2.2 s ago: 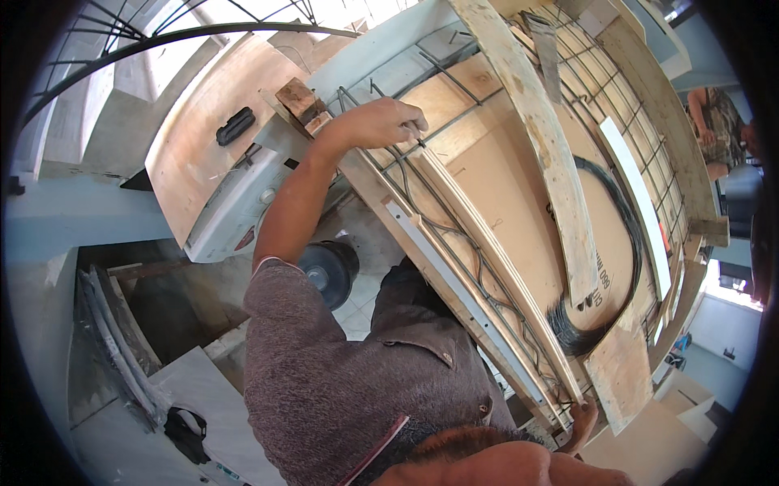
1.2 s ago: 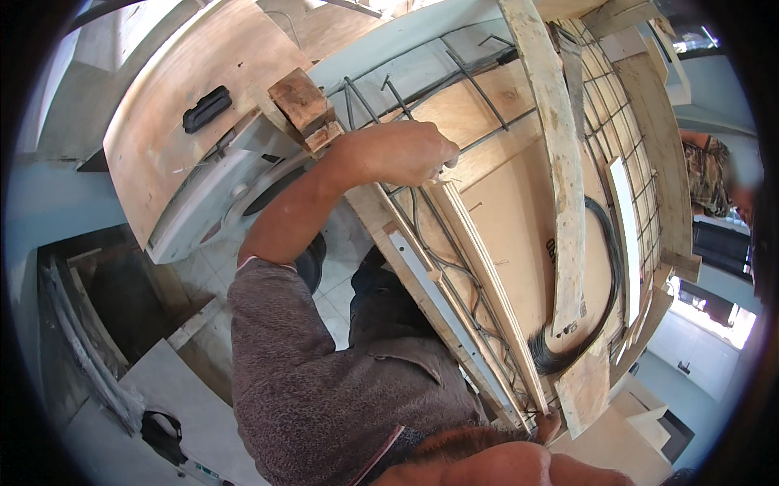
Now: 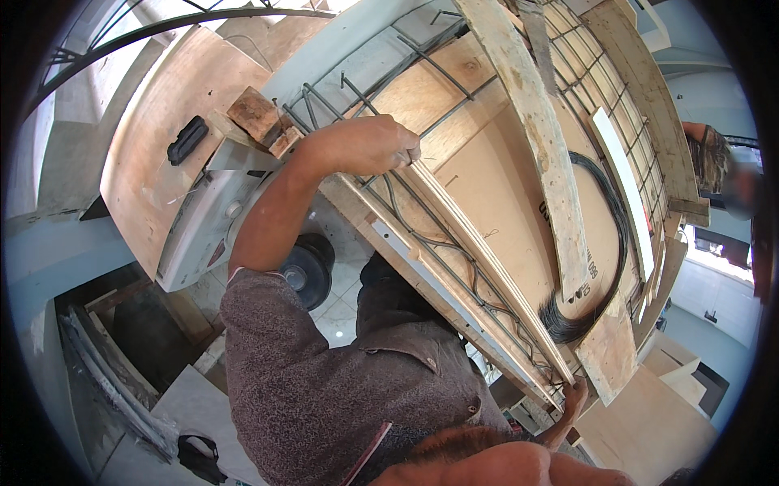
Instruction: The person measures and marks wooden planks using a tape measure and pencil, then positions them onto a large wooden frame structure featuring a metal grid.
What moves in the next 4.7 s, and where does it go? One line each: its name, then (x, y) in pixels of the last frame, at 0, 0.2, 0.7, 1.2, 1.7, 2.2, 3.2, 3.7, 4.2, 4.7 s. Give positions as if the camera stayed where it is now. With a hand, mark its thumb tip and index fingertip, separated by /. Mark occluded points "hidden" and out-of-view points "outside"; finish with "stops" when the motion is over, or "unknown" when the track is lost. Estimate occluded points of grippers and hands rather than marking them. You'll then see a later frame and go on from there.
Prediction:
long layered plywood strip: (494, 266) (495, 267) (492, 267) (490, 271) (485, 274) (506, 299) (522, 323) (521, 321) (515, 306) (503, 290)
left hand: (402, 164)/(408, 157) (402, 165)/(409, 157) (401, 161)/(406, 155) (398, 166)/(406, 157) (395, 163)/(399, 153) (374, 165)/(393, 146) (387, 135)/(379, 132) (387, 138)/(381, 134) (404, 141)/(390, 147) (411, 158)/(395, 155)

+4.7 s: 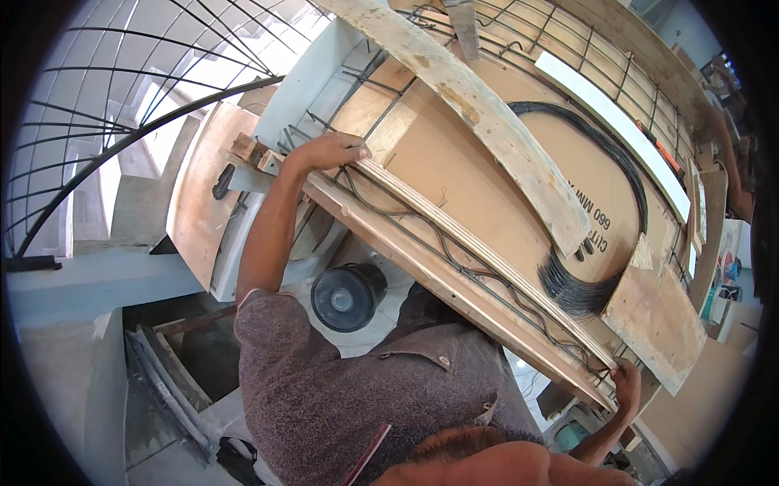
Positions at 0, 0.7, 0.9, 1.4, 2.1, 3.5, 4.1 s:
long layered plywood strip: (493, 258) (498, 263) (511, 273) (529, 291) (514, 290) stops
left hand: (364, 153)/(360, 158) (359, 150)/(356, 152) (358, 150)/(356, 150) (345, 140)/(349, 146) (325, 132)/(333, 139) stops

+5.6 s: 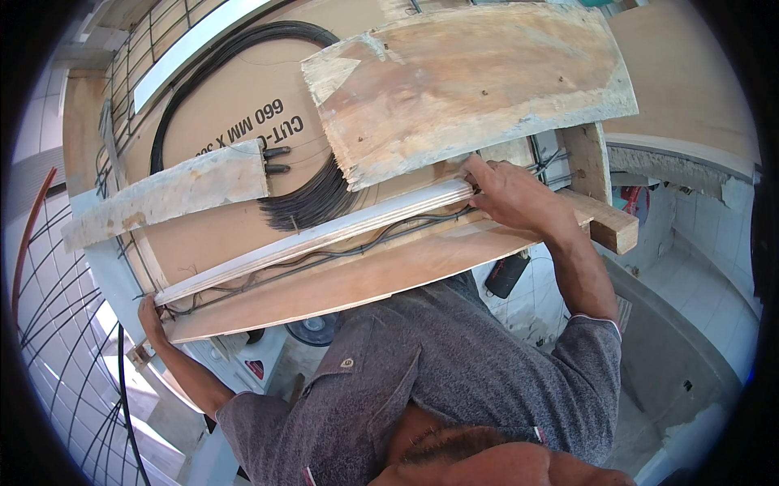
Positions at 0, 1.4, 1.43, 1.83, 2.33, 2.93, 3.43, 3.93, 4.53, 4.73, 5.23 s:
long layered plywood strip: (307, 241) (304, 242) (301, 245) (277, 249) (270, 250) (252, 259) (244, 254) (251, 249) (260, 241) stops
left hand: (148, 295)/(155, 295) (151, 292)/(157, 292) (152, 292)/(157, 291) (152, 290)/(159, 290) (154, 289)/(162, 290) (155, 293)/(158, 283) (163, 305)/(161, 291) stops
right hand: (481, 200)/(478, 177) (481, 201)/(473, 179) (481, 201)/(472, 179) (480, 197)/(471, 171) (482, 194)/(473, 171) (487, 195)/(473, 168) (499, 185)/(483, 158) (524, 176)/(511, 154) (539, 169)/(526, 147) stops

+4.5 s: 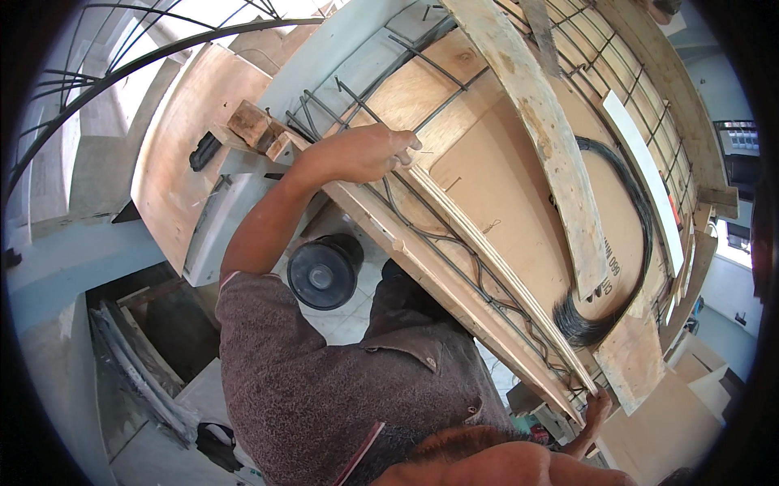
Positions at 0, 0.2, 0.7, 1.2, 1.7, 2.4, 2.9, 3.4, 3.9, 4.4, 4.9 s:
left hand: (398, 164)/(414, 149) (388, 155)/(397, 145) (385, 153)/(395, 143) (387, 154)/(398, 144) (390, 160)/(401, 146) (391, 161)/(402, 148) (390, 163)/(400, 150) (391, 166)/(409, 154) stops

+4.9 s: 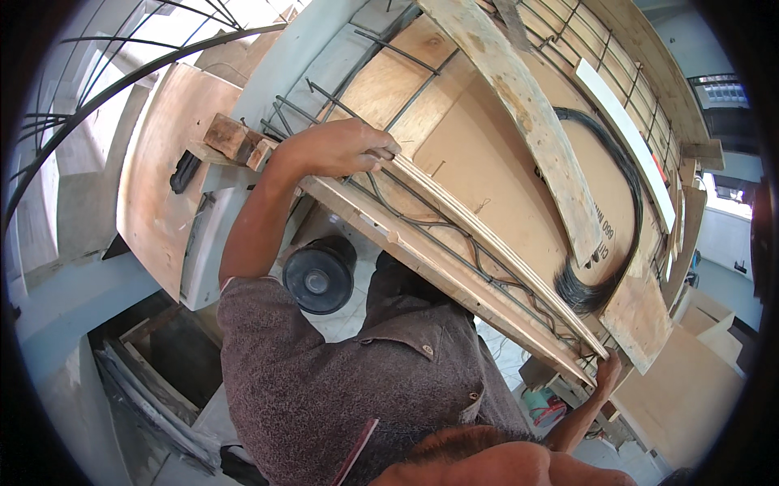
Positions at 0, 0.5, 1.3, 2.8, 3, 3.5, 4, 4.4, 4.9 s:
long layered plywood strip: (504, 250) (505, 249) (498, 260) (506, 269) (519, 279) (575, 322) (578, 323) (562, 314) (556, 310)
left hand: (374, 165)/(393, 151) (377, 166)/(393, 151) (373, 172)/(386, 155) (361, 156)/(377, 143) (347, 148)/(361, 134) (534, 252)/(531, 218) (597, 364)/(602, 336) (586, 360)/(587, 338) (581, 355)/(584, 336)
right hand: (603, 359)/(607, 349) (604, 358)/(606, 349) (600, 365)/(603, 353) (599, 360)/(601, 350) (599, 363)/(602, 347) (605, 376)/(612, 368) (606, 377)/(613, 373) (603, 380)/(611, 375) (601, 383)/(609, 377)

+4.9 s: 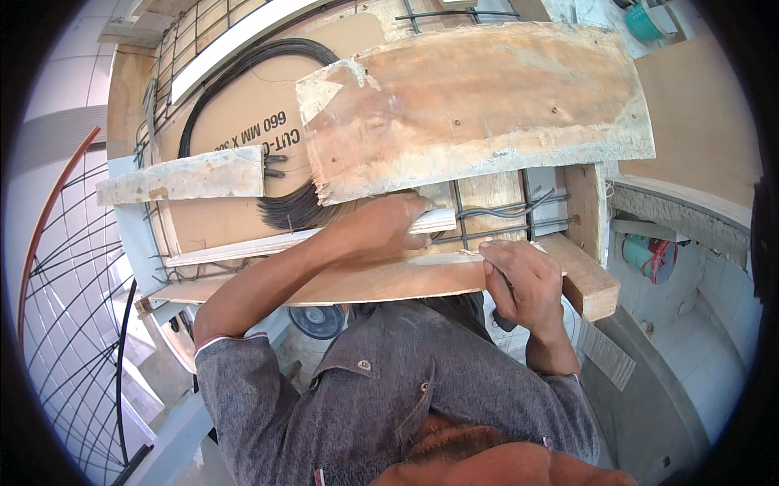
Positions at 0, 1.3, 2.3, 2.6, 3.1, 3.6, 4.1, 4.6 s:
long layered plywood strip: (302, 241) (285, 244) (326, 18) (499, 136) (610, 195) (678, 26) hidden (711, 93)
dark pencil: (506, 282) (513, 264) (478, 370) (530, 362) (605, 317) (612, 297) (648, 140) (657, 56)
right hand: (492, 266)/(489, 249) (506, 251)/(502, 238) (476, 365)/(476, 363) (529, 362)/(530, 357) (604, 315)/(603, 309) (612, 292)/(609, 290) (648, 144)/(644, 141) (656, 57)/(651, 55)

